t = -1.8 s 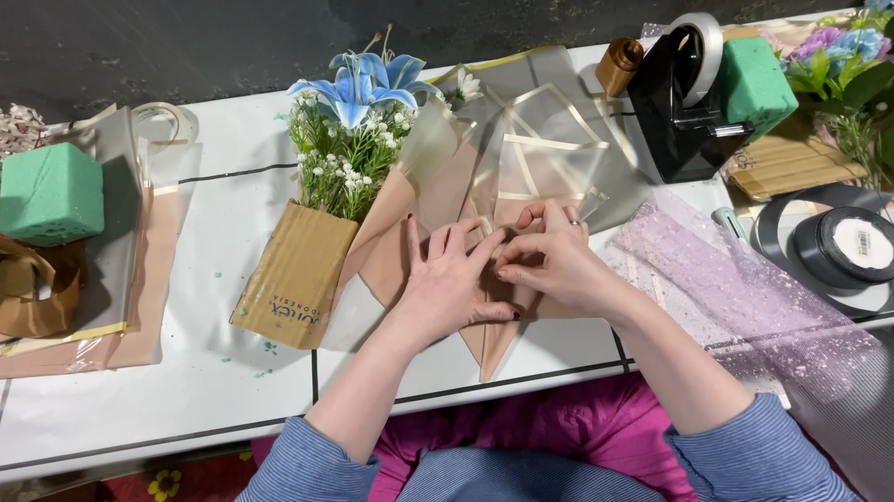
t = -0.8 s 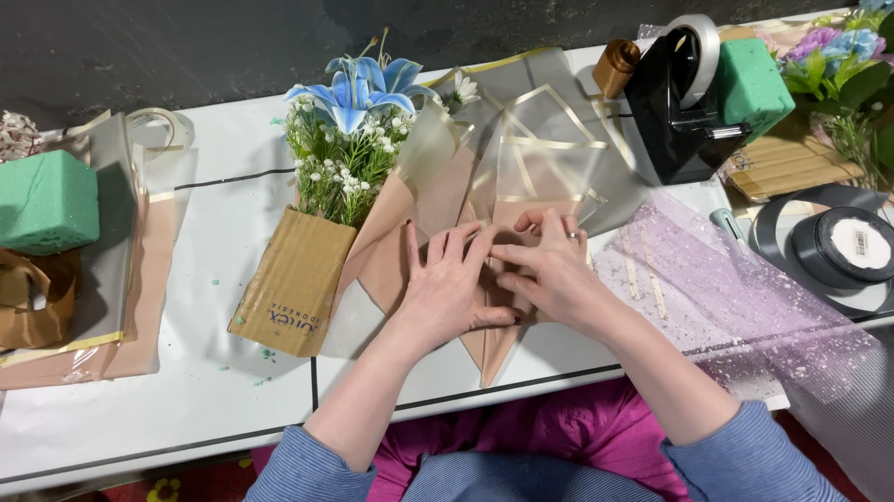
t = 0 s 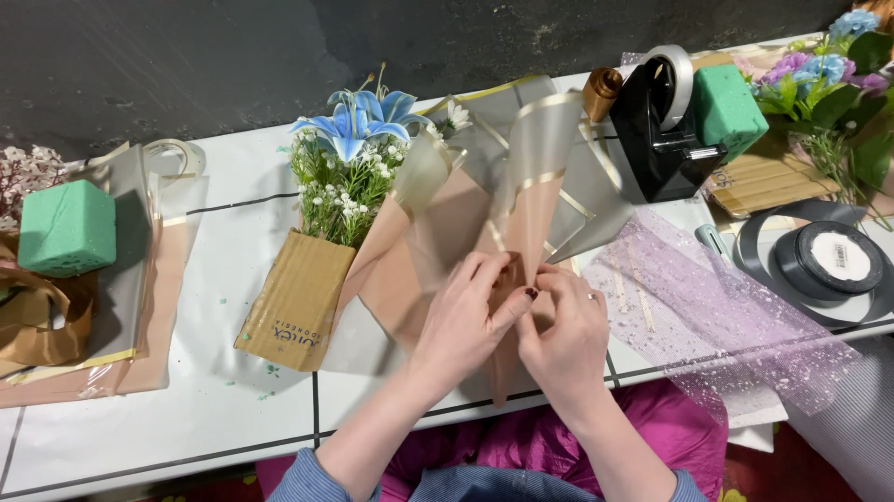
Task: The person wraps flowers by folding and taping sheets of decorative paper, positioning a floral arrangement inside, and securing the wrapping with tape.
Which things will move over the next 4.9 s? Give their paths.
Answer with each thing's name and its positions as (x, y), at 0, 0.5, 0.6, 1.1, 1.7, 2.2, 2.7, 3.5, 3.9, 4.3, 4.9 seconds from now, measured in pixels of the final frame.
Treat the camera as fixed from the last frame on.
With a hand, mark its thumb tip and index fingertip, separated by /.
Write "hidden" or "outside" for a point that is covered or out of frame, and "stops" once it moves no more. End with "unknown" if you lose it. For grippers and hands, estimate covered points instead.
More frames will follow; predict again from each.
folded pink and translucent gold-edged wrapping paper: (528, 223) (495, 199) (500, 198) (499, 205) (601, 182) (583, 184) (651, 175) (703, 195) (648, 200) (609, 200) (599, 191)
blue lily bouquet with cardboard base: (345, 218) (345, 218) (345, 218) (345, 218) (345, 218) (362, 217) (388, 200) (494, 195) (500, 197) (502, 187) (505, 187)
left hand: (531, 294)/(519, 263) (472, 271)/(477, 250) (477, 270)/(479, 248) (483, 276)/(479, 252) (298, 242)/(319, 235) (334, 284)/(328, 284) (365, 292)/(339, 273) (429, 263)/(418, 252) (469, 302)/(431, 267) (469, 285)/(474, 279) (500, 274)/(494, 249)
right hand: (516, 297)/(529, 294) (533, 298)/(541, 254) (524, 299)/(527, 275) (501, 306)/(511, 289) (555, 282)/(566, 266) (552, 277)/(562, 267) (605, 275)/(610, 256) (641, 282)/(647, 260) (592, 292)/(598, 272) (558, 283)/(568, 269) (547, 270)/(561, 258)

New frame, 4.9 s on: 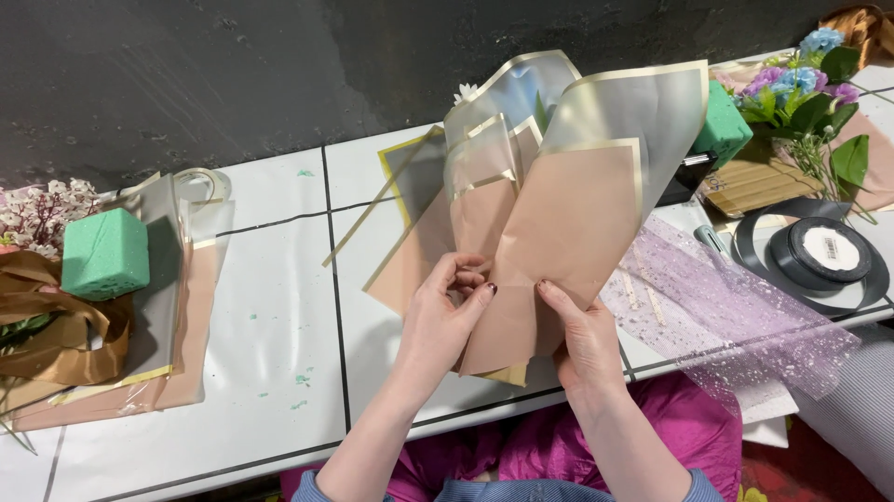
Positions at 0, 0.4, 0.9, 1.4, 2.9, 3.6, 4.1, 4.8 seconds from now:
folded pink and translucent gold-edged wrapping paper: (580, 209) (578, 213) (601, 212) (585, 210) (587, 205) (574, 201) (576, 200) (573, 208)
left hand: (492, 291)/(486, 267) (492, 288)/(490, 269) (504, 277)/(497, 244) (492, 283)/(491, 251) (506, 286)/(512, 239) (517, 306)/(506, 248) (518, 316)/(509, 250) (515, 318)/(507, 253)
right hand: (537, 285)/(550, 273) (534, 287)/(549, 274) (543, 271)/(553, 266) (535, 274)/(548, 266) (546, 264)/(552, 263) (542, 265)/(549, 269) (587, 244)/(586, 250) (657, 177)/(651, 183)

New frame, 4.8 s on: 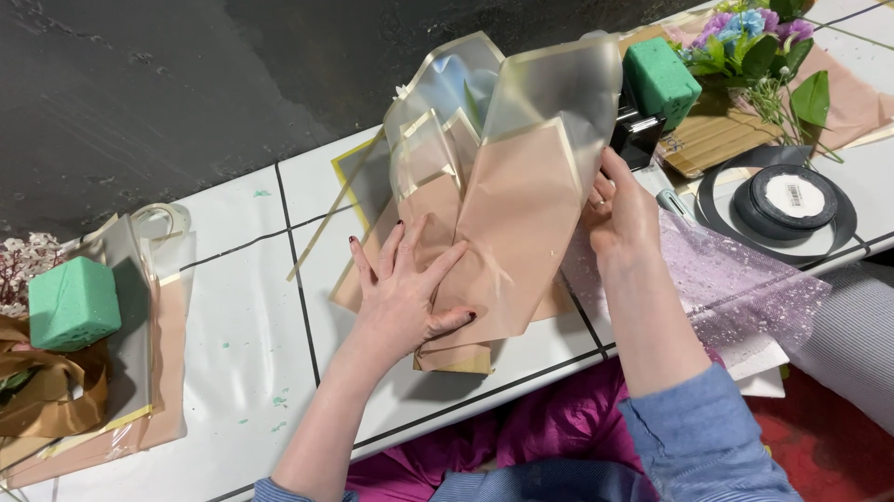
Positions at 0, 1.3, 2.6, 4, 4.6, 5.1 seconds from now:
folded pink and translucent gold-edged wrapping paper: (524, 195) (523, 212) (513, 201) (518, 217) (525, 204) (526, 202)
left hand: (479, 315)/(463, 250) (474, 327)/(459, 253) (430, 320)/(423, 264) (452, 353)/(461, 259) (454, 340)/(466, 258) (454, 342)/(465, 258)
right hand: (604, 152)/(604, 158) (487, 256)/(475, 191) (468, 327)/(438, 290) (666, 119)/(669, 114) (655, 112)/(666, 120) (662, 136)/(661, 144)

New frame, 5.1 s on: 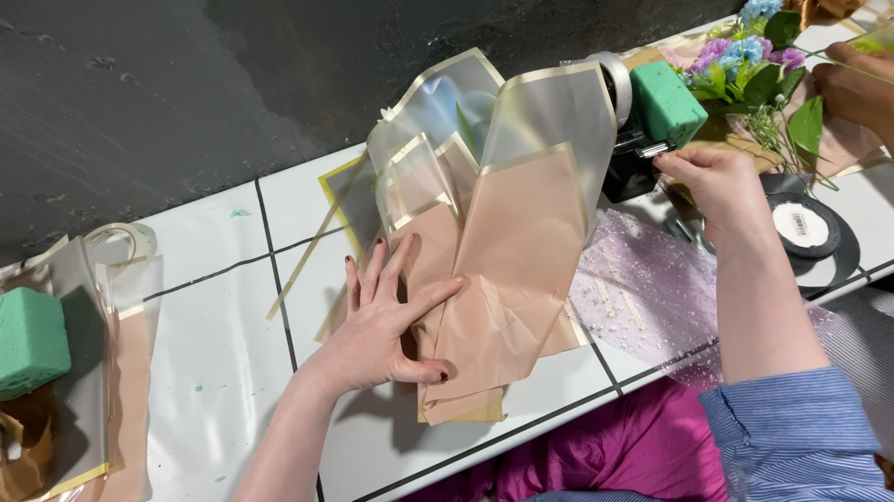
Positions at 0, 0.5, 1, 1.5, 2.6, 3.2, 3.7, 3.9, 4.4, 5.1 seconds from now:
folded pink and translucent gold-edged wrapping paper: (525, 226) (525, 222) (529, 216) (528, 221) (524, 209) (511, 223) (512, 220) (512, 221) (513, 219) (504, 214)
blue lily bouquet with cardboard base: (433, 229) (429, 229) (426, 229) (426, 231) (424, 228) (423, 229) (424, 229) (422, 230) (422, 232) (414, 234)
left hand: (452, 374)/(462, 284) (452, 379)/(459, 283) (451, 381)/(454, 288) (454, 381)/(457, 286) (452, 384)/(448, 291) (450, 383)/(452, 278) (451, 384)/(450, 278) (450, 383)/(450, 279) (452, 390)/(452, 278) (446, 395)/(446, 276)
right hand: (656, 158)/(655, 167) (613, 199)/(611, 192) (452, 323)/(450, 325) (451, 319)/(447, 323) (446, 317)/(447, 310) (669, 127)/(671, 132) (651, 134)/(667, 139) (664, 156)/(670, 159) (660, 173)/(666, 173) (435, 347)/(444, 352)

